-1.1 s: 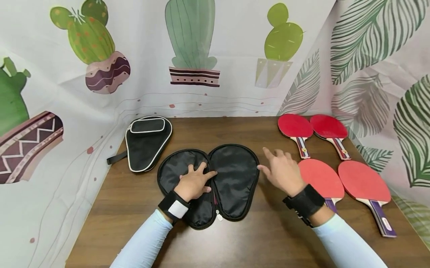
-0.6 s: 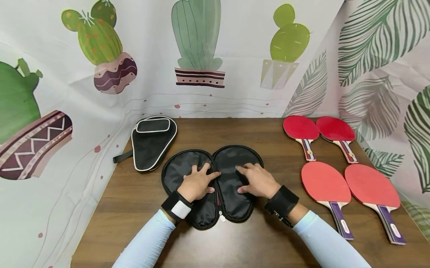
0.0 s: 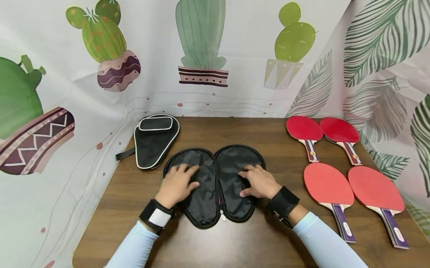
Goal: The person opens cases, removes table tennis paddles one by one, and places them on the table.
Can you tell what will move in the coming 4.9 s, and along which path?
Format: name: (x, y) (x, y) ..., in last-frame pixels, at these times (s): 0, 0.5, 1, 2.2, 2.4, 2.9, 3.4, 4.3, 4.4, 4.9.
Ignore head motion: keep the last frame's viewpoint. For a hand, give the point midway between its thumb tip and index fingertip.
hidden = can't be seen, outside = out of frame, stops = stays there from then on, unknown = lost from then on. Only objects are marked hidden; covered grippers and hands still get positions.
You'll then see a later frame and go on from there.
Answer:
maroon paddle case with black lining: (216, 184) (216, 183) (219, 180) (236, 172) (239, 172) (239, 177) (239, 178) (237, 177) (236, 176) (220, 160)
left hand: (195, 173) (166, 168) (177, 151) (247, 180) (253, 182) (255, 192) (254, 201) (240, 211) (238, 208) (222, 188)
right hand: (236, 183) (236, 184) (236, 183) (252, 162) (261, 150) (254, 168) (253, 171) (241, 183) (239, 181) (223, 164)

